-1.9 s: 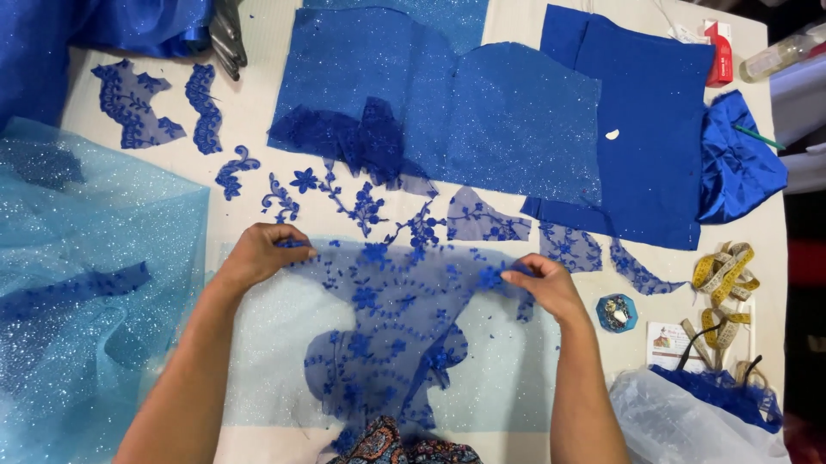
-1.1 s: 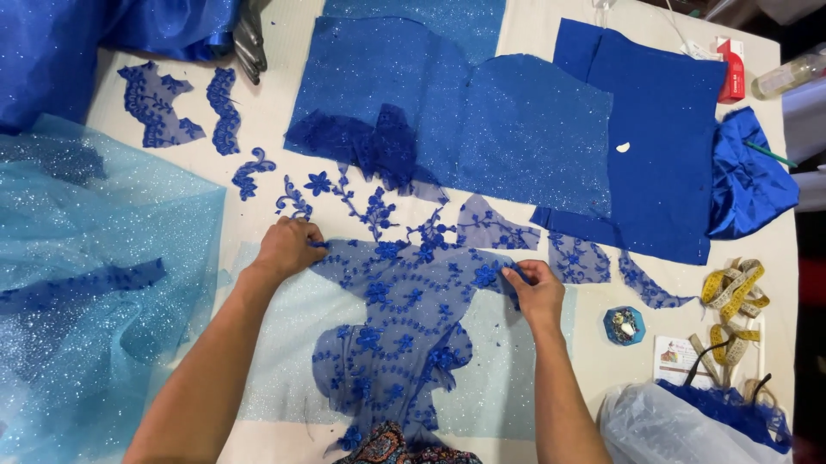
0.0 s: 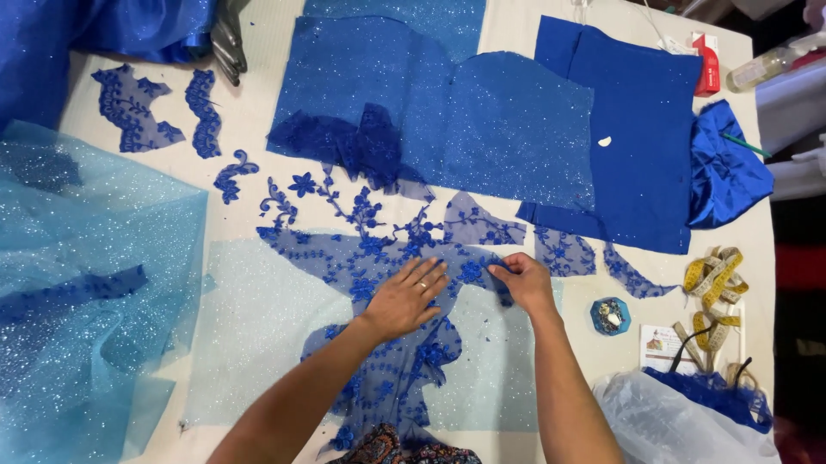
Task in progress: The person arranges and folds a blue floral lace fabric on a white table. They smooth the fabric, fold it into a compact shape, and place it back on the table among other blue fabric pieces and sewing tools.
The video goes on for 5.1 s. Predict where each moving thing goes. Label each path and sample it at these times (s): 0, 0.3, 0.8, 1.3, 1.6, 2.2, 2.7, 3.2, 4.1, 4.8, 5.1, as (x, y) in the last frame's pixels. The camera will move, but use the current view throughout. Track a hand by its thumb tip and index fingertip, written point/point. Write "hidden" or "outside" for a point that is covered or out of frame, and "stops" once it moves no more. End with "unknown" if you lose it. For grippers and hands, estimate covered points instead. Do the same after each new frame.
large blue floral lace fabric: (391, 320) (391, 318) (397, 329) (400, 334) (399, 337) (388, 336) (387, 340) (388, 328) stops
left hand: (443, 309)/(446, 278) (450, 313)/(450, 270) (454, 321)/(453, 274) (453, 340)/(453, 277) (409, 371)/(416, 333) outside/(353, 431) (345, 437)/(339, 427) (315, 342)/(296, 309) (188, 398)/(182, 407) (189, 397)/(172, 378) (311, 344)/(301, 326)
right hand: (492, 270)/(500, 266) (513, 285)/(518, 278) (458, 355)/(466, 358) (487, 354)/(498, 346) (452, 410)/(456, 403) outside (451, 394)/(462, 410) (495, 351)/(517, 333) (529, 428)/(537, 436) (536, 435)/(550, 433) (451, 352)/(467, 332)

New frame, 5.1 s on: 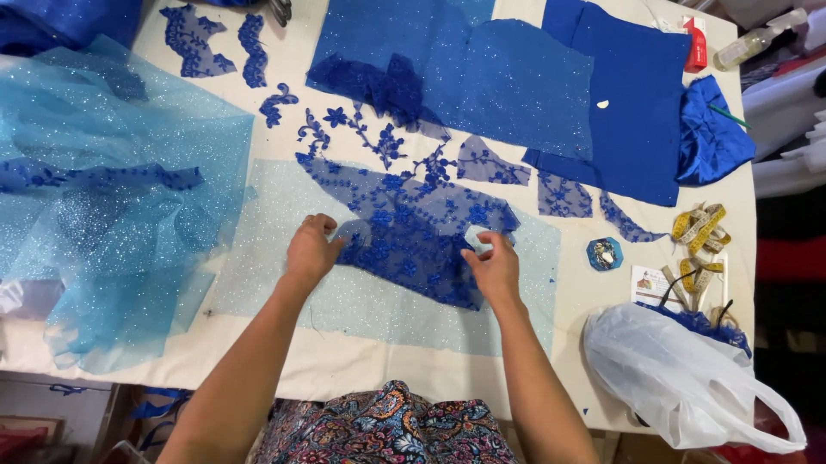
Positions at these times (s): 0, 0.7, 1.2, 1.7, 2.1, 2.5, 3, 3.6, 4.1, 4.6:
large blue floral lace fabric: (410, 235) (413, 240) (408, 250) (405, 251) (406, 256) stops
left hand: (342, 244)/(333, 230) (340, 265)/(338, 264) (313, 288)/(327, 292) (377, 325)/(403, 309) (378, 334)/(388, 326) (365, 358)/(370, 358) (351, 351)/(343, 327) (344, 350)/(342, 336) (344, 345)/(340, 347) (345, 357)/(339, 353)
right hand: (464, 255)/(478, 240) (470, 331)/(469, 328) (451, 357)/(454, 344) (452, 360)/(456, 347) (453, 371)/(454, 358) (453, 377)/(459, 358) (451, 374)/(448, 365) (464, 342)/(463, 332) (456, 370)/(455, 364) (471, 366)/(467, 366)

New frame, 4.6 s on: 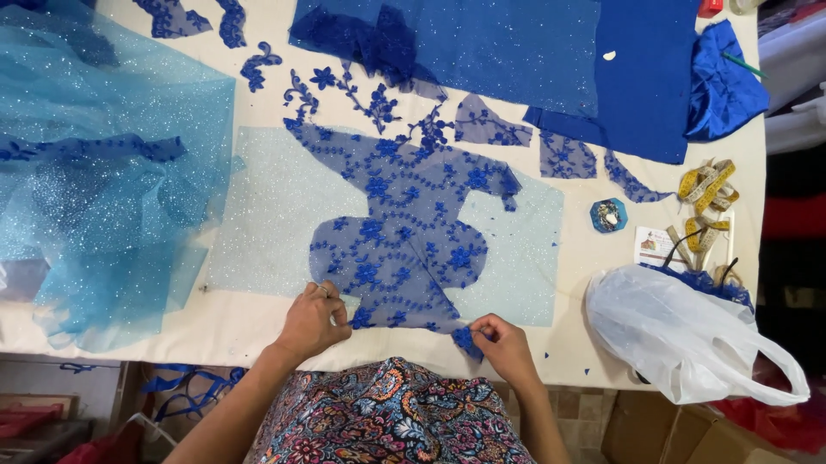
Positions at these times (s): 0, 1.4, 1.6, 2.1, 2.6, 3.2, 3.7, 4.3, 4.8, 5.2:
left hand: (345, 330)/(339, 327) (423, 305)/(419, 258) (423, 306)/(419, 260) (430, 302)/(425, 254) (448, 276)/(451, 233) (451, 272)/(453, 225) (403, 153)/(402, 137) (416, 153)/(408, 148) (397, 144)/(395, 129) (351, 143)/(353, 129)
right hand: (473, 334)/(470, 335) (482, 253)/(487, 256) (489, 251)/(493, 254) (513, 210)/(516, 212) (505, 165)/(509, 167) (513, 143)/(514, 143) (458, 153)/(462, 137) (460, 151)/(459, 148) (413, 185)/(428, 158) (457, 158)/(468, 143)

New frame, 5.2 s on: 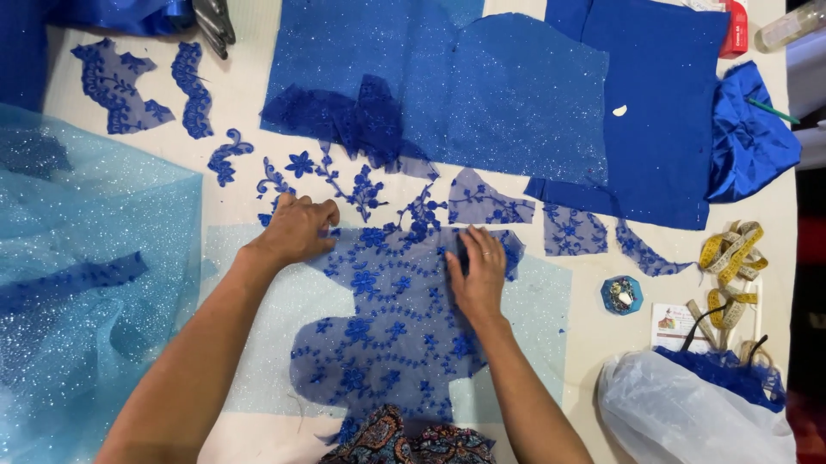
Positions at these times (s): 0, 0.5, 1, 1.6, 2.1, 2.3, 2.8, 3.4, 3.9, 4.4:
left hand: (329, 244)/(331, 229) (313, 236)/(307, 236) (290, 249)/(278, 240) (264, 231)/(243, 226) (224, 218)/(217, 216) (223, 216)/(222, 207) (216, 212)/(228, 161) (273, 229)/(266, 212) (378, 222)/(372, 203) (414, 212)/(401, 204)
right hand: (449, 254)/(460, 234) (417, 283)/(428, 254) (450, 266)/(466, 240) (513, 238)/(519, 242) (521, 246)/(522, 239) (518, 254)/(515, 248) (504, 284)/(500, 278) (491, 304)/(491, 297) (452, 235)/(463, 221) (437, 221)/(444, 217)

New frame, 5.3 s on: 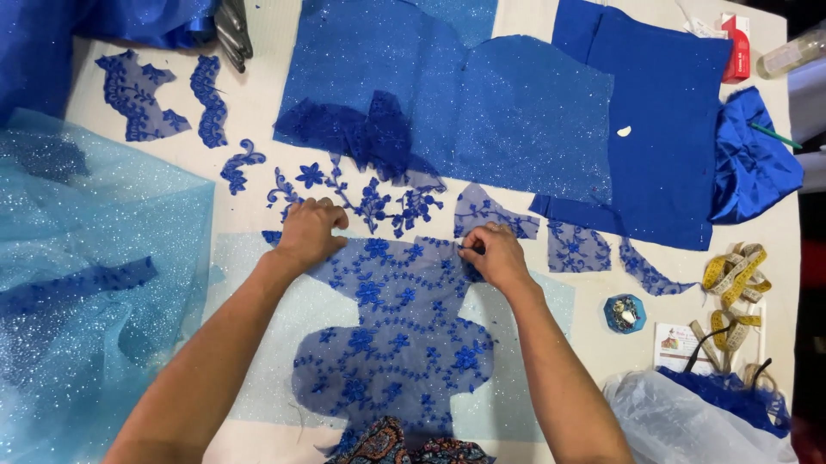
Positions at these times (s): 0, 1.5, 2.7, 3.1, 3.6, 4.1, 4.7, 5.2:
large blue floral lace fabric: (396, 325) (395, 342) (400, 341) (400, 344) (401, 350) (401, 353) (392, 384) (385, 383)
left hand: (342, 243)/(340, 233) (341, 286)/(341, 288) (367, 293)/(373, 280) (382, 321)/(384, 317) (378, 350)/(383, 342) (329, 318)/(333, 299) (278, 334)/(281, 321) (228, 333)/(226, 324)
right hand: (463, 255)/(469, 250) (496, 294)/(494, 284) (469, 286)/(469, 265) (462, 284)/(452, 269) (469, 298)/(462, 284) (508, 314)/(504, 304) (515, 384)/(523, 380) (490, 432)/(493, 423)

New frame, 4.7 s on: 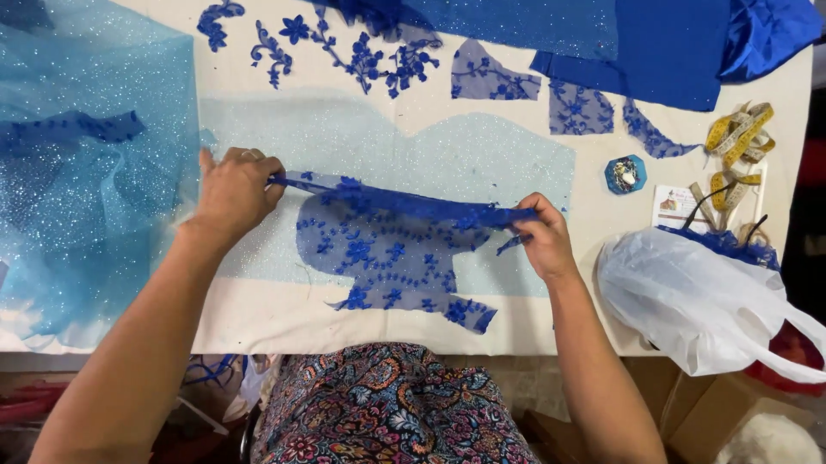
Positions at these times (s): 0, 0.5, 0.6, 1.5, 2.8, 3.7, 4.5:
large blue floral lace fabric: (394, 238) (384, 252) (387, 251) (398, 252) (384, 279) (369, 290) (368, 313)
left hand: (275, 188)/(278, 178) (225, 192)/(222, 184) (205, 195)/(196, 157) (336, 204)/(332, 202) (321, 286)/(319, 284) (203, 255)/(198, 244) (171, 313)/(183, 327)
right hand: (515, 221)/(523, 216) (491, 267)/(494, 258) (489, 276)/(488, 266) (467, 225)/(473, 221) (456, 297)/(464, 288) (442, 314)/(446, 314) (443, 334)/(442, 329)

